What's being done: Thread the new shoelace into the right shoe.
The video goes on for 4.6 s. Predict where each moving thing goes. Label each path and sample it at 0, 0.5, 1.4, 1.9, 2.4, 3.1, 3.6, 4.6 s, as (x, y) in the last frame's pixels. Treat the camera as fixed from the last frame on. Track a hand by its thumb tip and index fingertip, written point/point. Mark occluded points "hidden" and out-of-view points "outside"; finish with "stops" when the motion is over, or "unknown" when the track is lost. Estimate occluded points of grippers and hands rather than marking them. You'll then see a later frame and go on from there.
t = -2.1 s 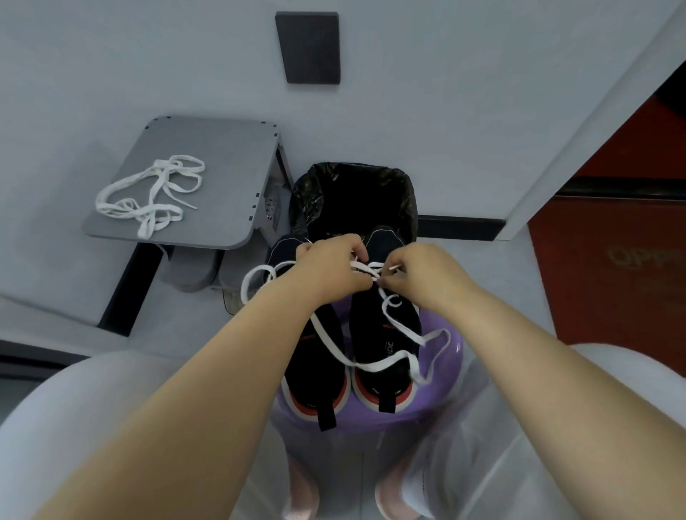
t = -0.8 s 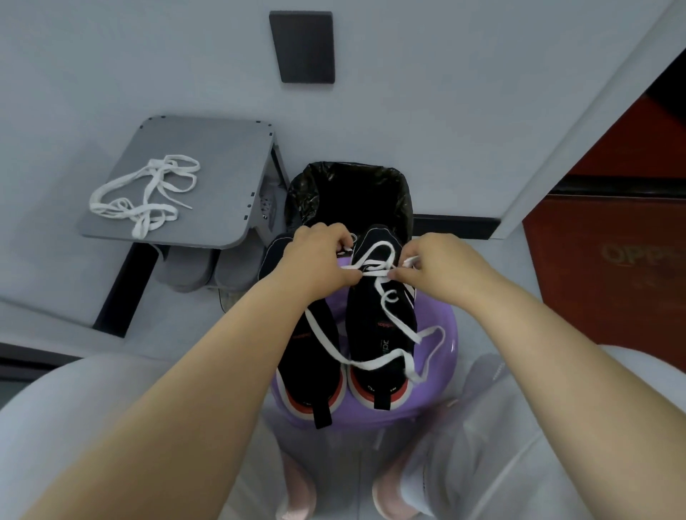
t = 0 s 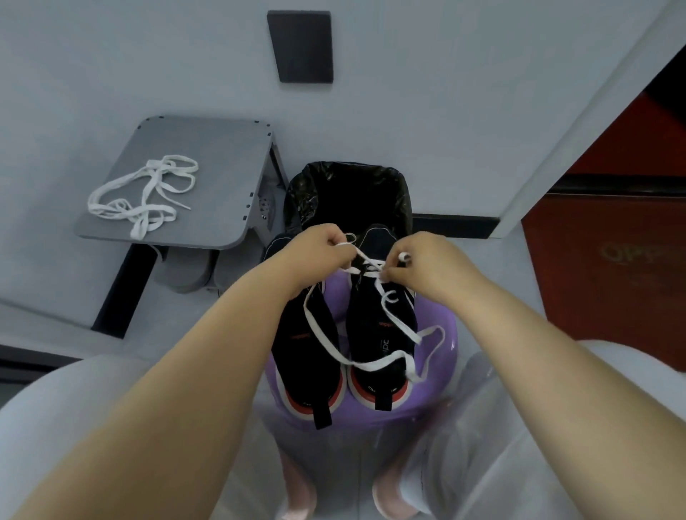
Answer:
white flat shoelace: (381, 284) (383, 281) (392, 269) (391, 274) (374, 273) (408, 277) (384, 272) (394, 271)
left hand: (352, 252)/(347, 253) (365, 278)/(373, 247) (426, 336)/(443, 304) (413, 344)/(419, 350) (263, 287)/(250, 276) (423, 255)/(426, 262) (367, 226)/(379, 223) (385, 278)/(384, 275)
right hand: (377, 274)/(386, 275) (394, 252)/(398, 258) (433, 224)/(430, 214) (471, 238)/(448, 199) (479, 244)/(446, 199) (438, 251)/(409, 192) (418, 277)/(408, 278) (414, 273)/(404, 273)

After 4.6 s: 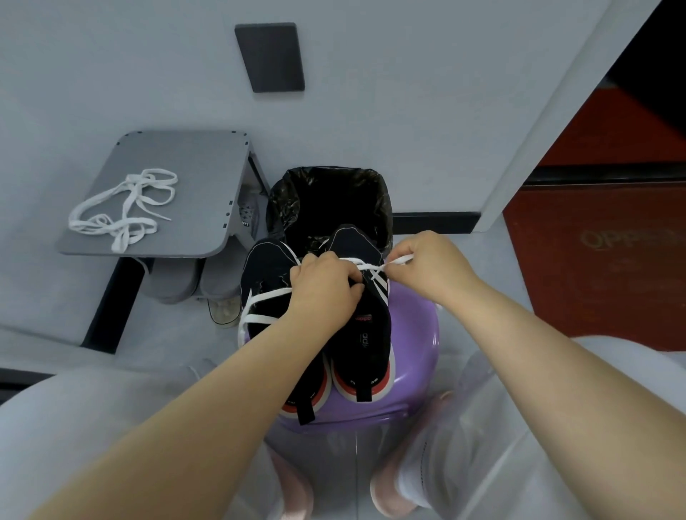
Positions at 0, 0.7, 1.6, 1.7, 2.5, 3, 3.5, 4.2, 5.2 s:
white flat shoelace: (371, 268) (368, 267) (364, 267) (357, 268) (326, 267) (341, 271) (341, 272) (333, 268) (340, 271)
left hand: (362, 275)/(362, 273) (369, 269)/(365, 272) (358, 270)/(357, 270) (339, 256)/(341, 261) (235, 199)/(252, 206) (306, 267)/(299, 283) (315, 287)/(301, 286) (324, 283)/(308, 283) (317, 286)/(315, 270)
right hand: (390, 269)/(381, 269) (373, 260)/(369, 265) (356, 278)/(372, 277) (360, 284)/(376, 276) (362, 292)/(377, 282) (397, 238)/(393, 237) (412, 233)/(399, 240) (347, 298)/(351, 293) (362, 299)/(346, 276)

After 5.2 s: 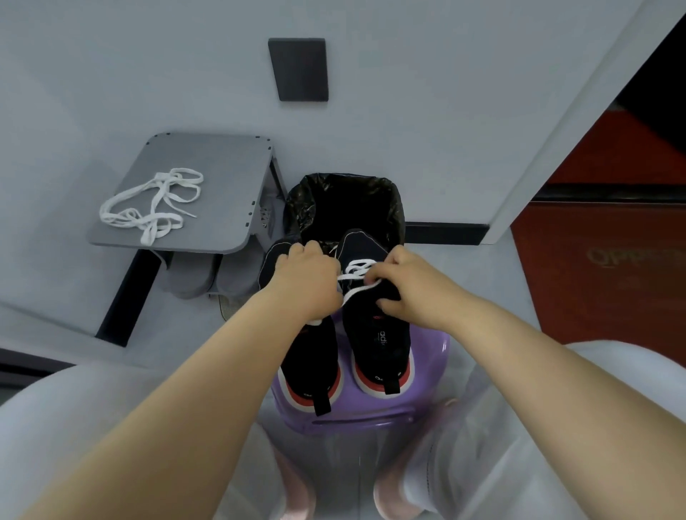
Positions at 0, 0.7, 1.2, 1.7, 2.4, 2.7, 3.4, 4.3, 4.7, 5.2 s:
white flat shoelace: (357, 272) (318, 292) (349, 268) (350, 272) (350, 271) (341, 268) (347, 268) (347, 268) (359, 272) (357, 274)
left hand: (335, 286)/(333, 271) (349, 201)/(378, 200) (239, 203)/(245, 185) (317, 225)/(320, 241) (344, 248)/(345, 257) (325, 269)/(327, 275) (337, 272)/(334, 279) (346, 269)/(340, 274) (350, 277)/(341, 257) (347, 279)/(331, 281)
right hand: (378, 299)/(362, 277) (357, 307)/(343, 263) (391, 227)/(385, 230) (372, 244)/(361, 245) (355, 257)/(344, 256) (371, 277)/(349, 280) (353, 287)/(349, 285) (348, 283)/(346, 284) (463, 187)/(466, 182) (365, 270)/(366, 271)

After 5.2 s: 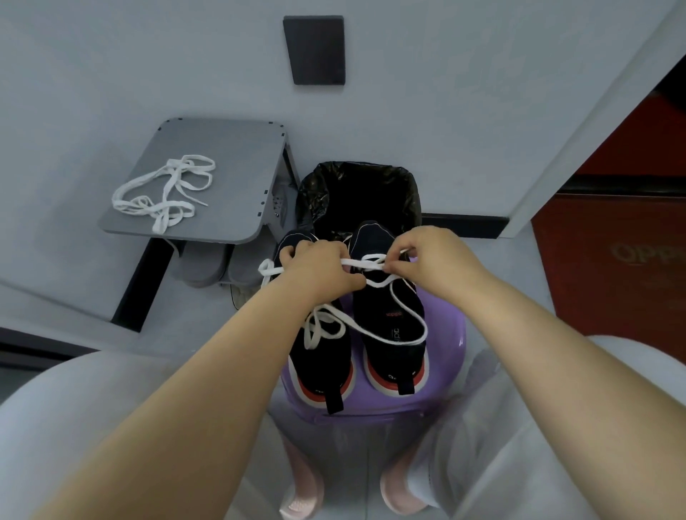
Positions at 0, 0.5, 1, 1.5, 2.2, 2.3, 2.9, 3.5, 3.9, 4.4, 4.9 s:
white flat shoelace: (373, 268) (380, 263) (370, 264) (381, 264) (393, 265) (394, 272) (396, 274) (411, 279) (405, 276) (392, 268) (414, 265)
left hand: (362, 273)/(346, 274) (359, 271)/(340, 269) (371, 272)/(350, 262) (369, 274)/(344, 264) (364, 275)/(357, 247) (374, 270)/(369, 243) (414, 322)/(409, 318) (398, 271)/(383, 272) (401, 245)/(402, 257) (367, 207)/(379, 211) (450, 284)/(424, 261)
right hand: (381, 264)/(382, 265) (489, 174)/(481, 173) (369, 273)/(368, 265) (442, 196)/(447, 209) (543, 168)/(537, 177) (485, 209)/(490, 216) (469, 223)/(446, 226) (427, 254)/(407, 258) (442, 248)/(443, 253) (505, 183)/(527, 213) (417, 261)/(429, 247)

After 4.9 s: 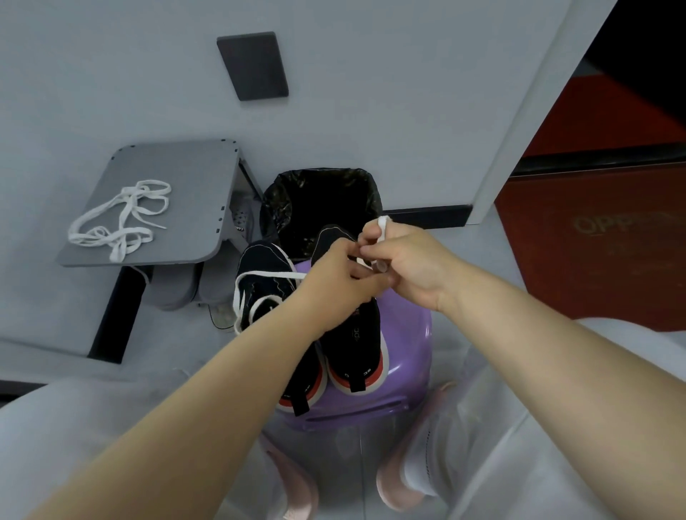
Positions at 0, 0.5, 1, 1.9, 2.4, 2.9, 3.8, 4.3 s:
white flat shoelace: (362, 262) (362, 265) (376, 264) (360, 267) (358, 266) (357, 266) (352, 265) (328, 276)
left hand: (397, 275)/(373, 256) (346, 246)/(351, 252) (367, 262)/(372, 250) (373, 276)/(347, 293) (364, 290)/(351, 270) (365, 287)/(351, 269) (347, 279)/(342, 281) (295, 260)/(287, 270)
right hand: (366, 257)/(371, 243) (369, 223)/(370, 235) (391, 217)/(398, 235) (368, 256)/(367, 265) (360, 271)/(362, 268) (361, 274)/(358, 279) (352, 299)/(356, 285) (354, 298)/(345, 260)

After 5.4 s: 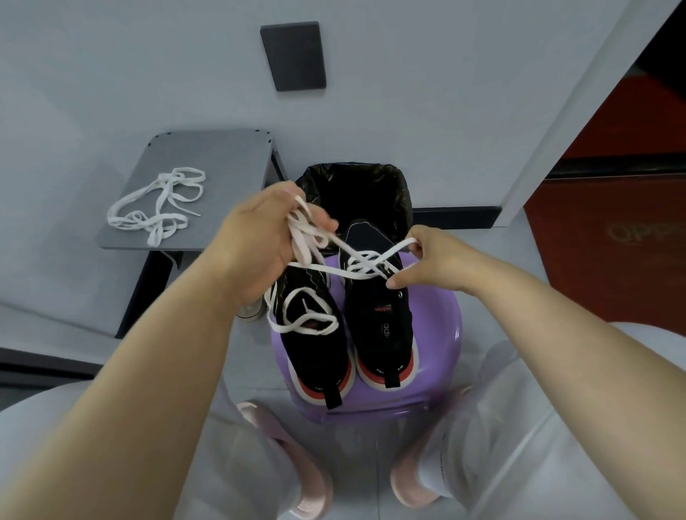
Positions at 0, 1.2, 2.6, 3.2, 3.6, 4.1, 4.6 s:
white flat shoelace: (345, 261) (361, 271) (354, 266) (347, 268) (351, 270) (357, 266) (357, 266)
left hand: (299, 190)/(316, 207) (345, 272)/(336, 278) (283, 262)/(276, 269) (340, 258)/(341, 264) (343, 272)/(342, 277) (352, 281)/(351, 291) (351, 275)/(349, 283)
right hand: (385, 287)/(414, 258) (369, 324)/(373, 326) (390, 246)/(379, 251) (353, 261)/(362, 269) (354, 292)/(353, 289) (355, 292)/(352, 282) (358, 284)/(348, 284)

